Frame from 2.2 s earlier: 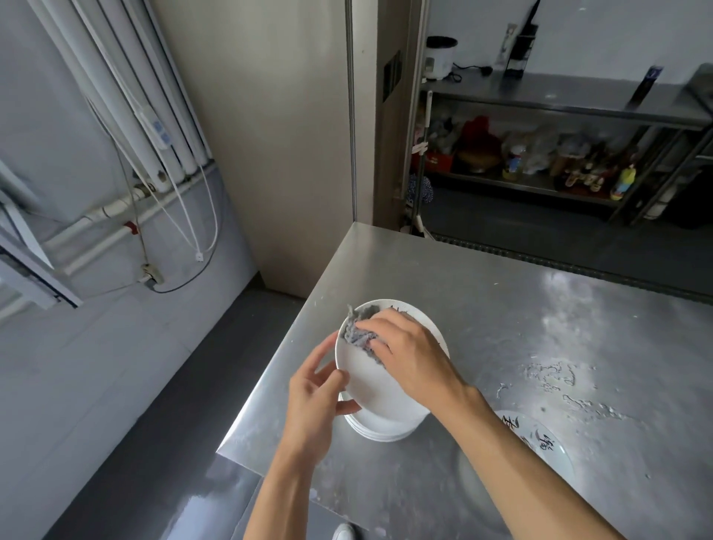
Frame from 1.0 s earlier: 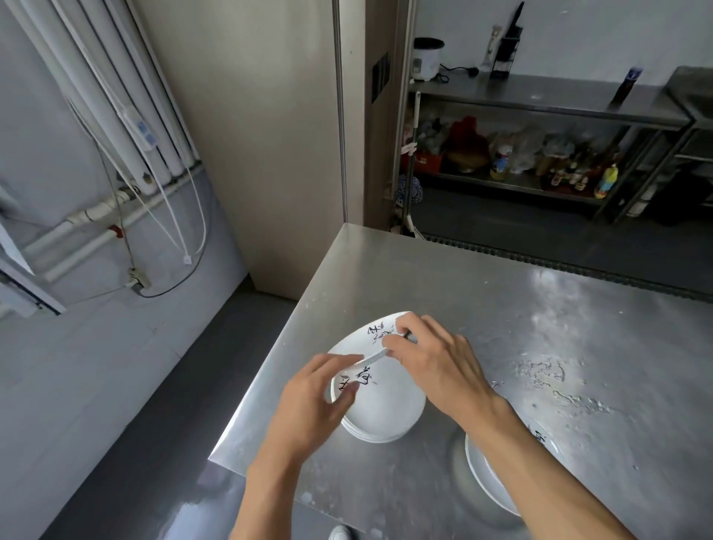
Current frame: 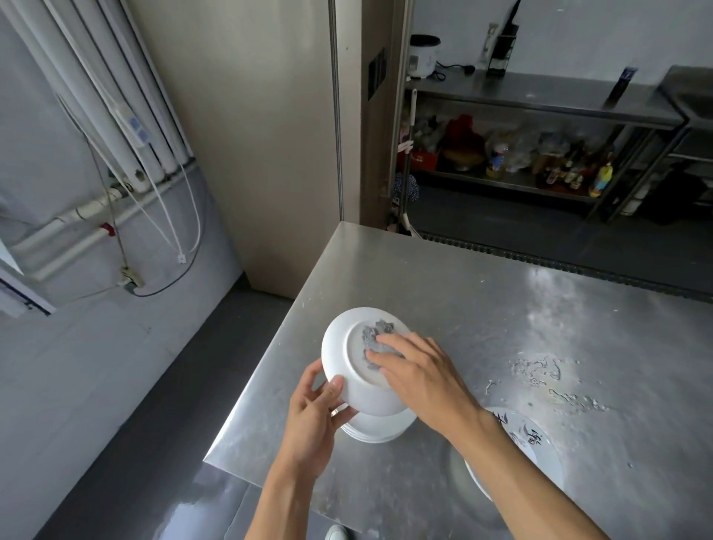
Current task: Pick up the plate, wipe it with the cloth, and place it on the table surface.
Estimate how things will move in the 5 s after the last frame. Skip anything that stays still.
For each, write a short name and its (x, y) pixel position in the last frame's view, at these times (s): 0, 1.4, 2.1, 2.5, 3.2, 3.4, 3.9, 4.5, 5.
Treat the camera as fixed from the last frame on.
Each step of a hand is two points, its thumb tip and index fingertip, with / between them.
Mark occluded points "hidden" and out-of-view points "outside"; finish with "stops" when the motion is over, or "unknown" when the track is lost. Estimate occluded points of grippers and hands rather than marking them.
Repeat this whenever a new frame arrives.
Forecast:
white plate with calligraphy: (369, 361) (350, 340) (374, 359) (338, 327) (365, 347) (358, 335) (336, 326) (365, 344) (343, 327)
gray cloth: (379, 343) (353, 351) (376, 319) (332, 345) (369, 302) (332, 314) (345, 343) (383, 305) (381, 371)
left hand: (347, 378)/(345, 357) (325, 363)/(323, 344) (350, 362)/(353, 335) (312, 348)/(317, 325) (335, 354)/(338, 327) (330, 344)/(334, 319) (303, 346)/(310, 323) (330, 353)/(336, 327) (317, 342)/(322, 319)
right hand: (388, 373)/(372, 355) (358, 360)/(347, 351) (377, 319)/(366, 304) (348, 364)/(323, 357) (381, 307)/(364, 294) (343, 330)/(323, 321) (366, 360)/(342, 362) (399, 312)/(379, 301) (368, 373)/(370, 351)

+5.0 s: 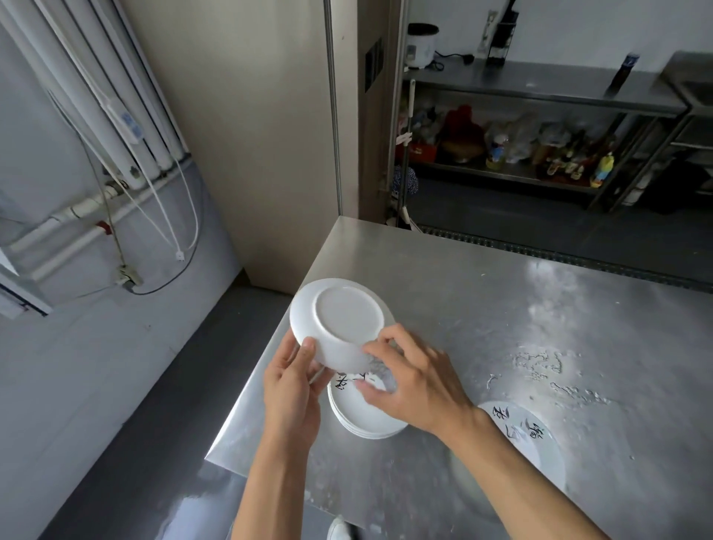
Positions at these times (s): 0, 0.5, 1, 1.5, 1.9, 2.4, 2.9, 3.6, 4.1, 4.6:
white plate with calligraphy: (342, 325) (347, 344) (400, 358) (517, 412) (520, 454) stops
gray cloth: (381, 370) (425, 375) (466, 380) (587, 474) (588, 530) (583, 530) (541, 426) (385, 383) (391, 389) (394, 393)
left hand: (315, 341)/(320, 317) (324, 335)/(328, 342) (351, 383)/(362, 354) (480, 426)/(486, 385) (467, 448)/(483, 425) (466, 444)/(483, 416) (485, 429)/(488, 413) (333, 392)/(318, 366) (333, 401)/(336, 383) (342, 398)/(335, 381)
right hand: (367, 372)/(370, 349) (395, 340)/(384, 348) (442, 343)/(459, 357) (565, 417)/(563, 418) (575, 477)/(577, 487) (570, 475)/(577, 488) (523, 413)/(527, 411) (386, 397)/(390, 357) (393, 398)/(394, 374) (392, 387)/(407, 382)

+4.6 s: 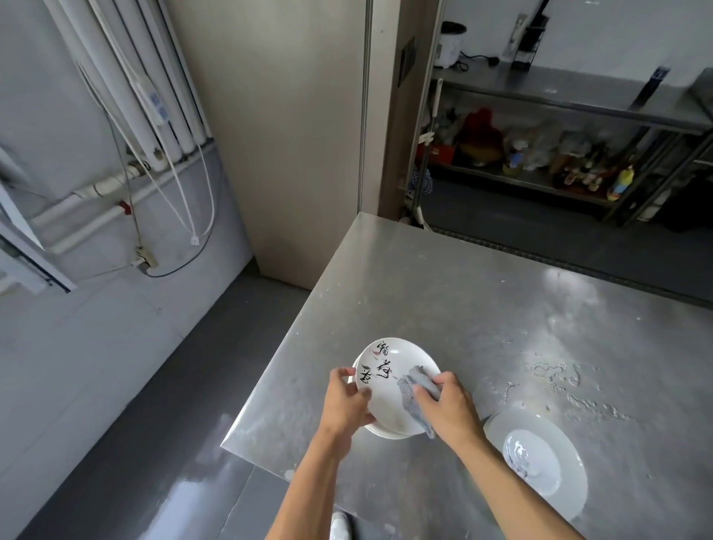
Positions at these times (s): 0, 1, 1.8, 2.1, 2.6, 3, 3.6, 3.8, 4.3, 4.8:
white plate with calligraphy: (398, 385) (398, 372) (383, 358) (386, 364) (393, 370) (370, 367) (366, 362) (363, 369) (349, 355) (385, 366)
gray cloth: (417, 394) (391, 376) (366, 383) (394, 360) (363, 366) (395, 364) (364, 391) (394, 372) (417, 376) (429, 372)
left hand: (364, 395)/(358, 378) (357, 391)/(354, 370) (348, 383)/(344, 348) (344, 384)/(343, 350) (351, 380)/(348, 346) (329, 387)/(326, 353) (329, 386)/(321, 352) (324, 391)/(317, 355) (320, 385)/(309, 359) (347, 381)/(348, 367)
right hand: (416, 388)/(430, 384) (395, 398)/(388, 374) (372, 391)/(361, 379) (410, 377)/(398, 364) (372, 379)/(363, 366) (404, 381)/(396, 370) (379, 397)/(363, 391) (405, 386)/(389, 373) (427, 386)/(406, 361) (422, 381)/(423, 388)

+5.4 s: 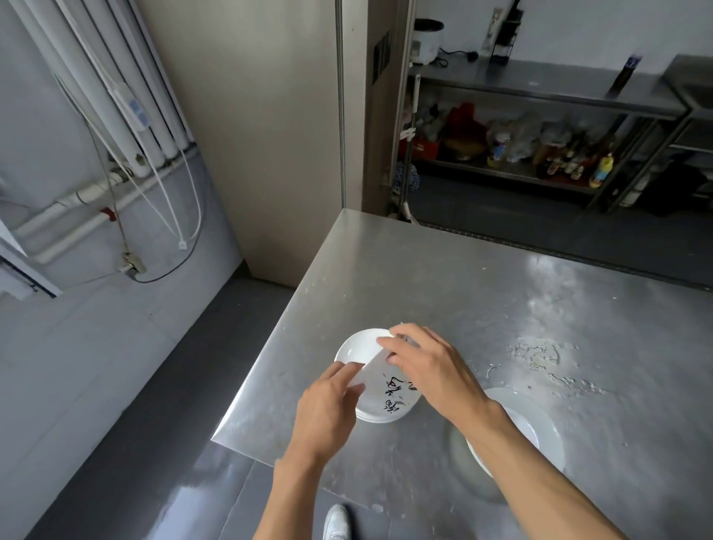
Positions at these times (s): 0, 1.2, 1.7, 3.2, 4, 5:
white plate with calligraphy: (370, 357) (380, 342) (377, 346) (386, 352) (357, 344) (353, 332)
gray cloth: hidden (370, 321) (394, 317) (363, 324) (395, 327) (341, 348)
left hand: (357, 381)/(368, 368) (366, 352)/(366, 336) (354, 355)/(356, 341) (368, 354)/(373, 338) (321, 350)/(334, 338) (323, 345)/(335, 334)
right hand: (398, 359)/(385, 343) (376, 329)/(372, 320) (406, 322)/(404, 320) (373, 330)/(361, 324) (393, 342)/(383, 336) (357, 360)/(332, 353)

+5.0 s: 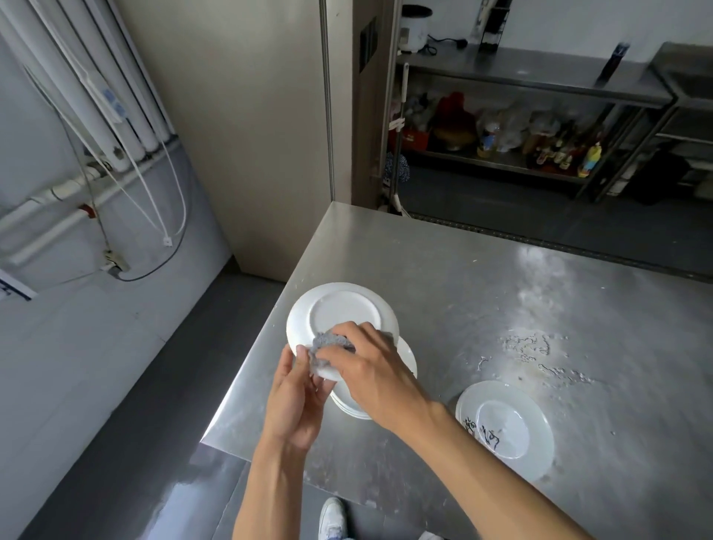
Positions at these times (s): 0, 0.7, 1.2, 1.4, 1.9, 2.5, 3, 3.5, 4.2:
white plate with calligraphy: (342, 331) (376, 350) (361, 323) (359, 324) (396, 344) (453, 364) (504, 422) (505, 435) (506, 431)
gray cloth: (330, 349) (383, 300) (409, 335) (428, 340) (478, 354) (534, 370) (572, 506) (562, 516) (549, 455)
left hand: (311, 345)/(324, 333) (346, 350)/(356, 336) (328, 328)/(340, 320) (334, 333)/(344, 327) (361, 329)/(373, 338) (407, 379)/(416, 347) (461, 428)/(470, 392) (461, 441)/(475, 405) (473, 412)/(475, 405)
right hand: (346, 361)/(320, 353) (393, 310)/(375, 295) (412, 342)/(408, 325) (392, 366)/(400, 332) (445, 333)/(441, 335) (508, 363)/(505, 361) (546, 451)/(553, 455) (546, 464)/(553, 469) (536, 413)/(544, 415)

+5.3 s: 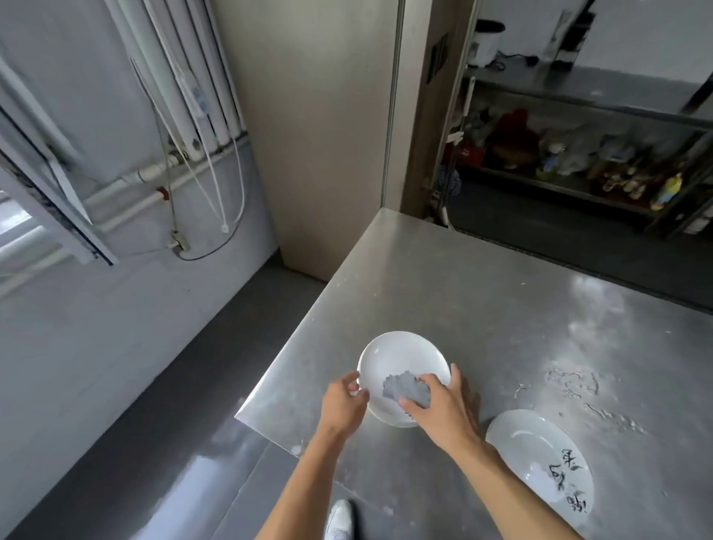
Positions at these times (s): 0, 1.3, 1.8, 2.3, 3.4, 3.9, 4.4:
white plate with calligraphy: (403, 377) (403, 372) (401, 372) (400, 357) (405, 362) (400, 366) (401, 377)
gray cloth: (405, 389) (415, 379) (422, 374) (400, 336) (417, 334) (401, 353) (413, 348)
left hand: (363, 393)/(365, 375) (364, 381)/(365, 361) (369, 387)/(366, 362) (367, 381)/(367, 341) (371, 381)/(370, 340) (368, 389)/(365, 346) (364, 396)/(364, 351)
right hand: (403, 398)/(418, 384) (416, 386)/(425, 366) (426, 389)/(433, 379) (409, 347)/(412, 330) (421, 356)/(430, 345) (418, 355)/(416, 346) (417, 369)/(424, 364)

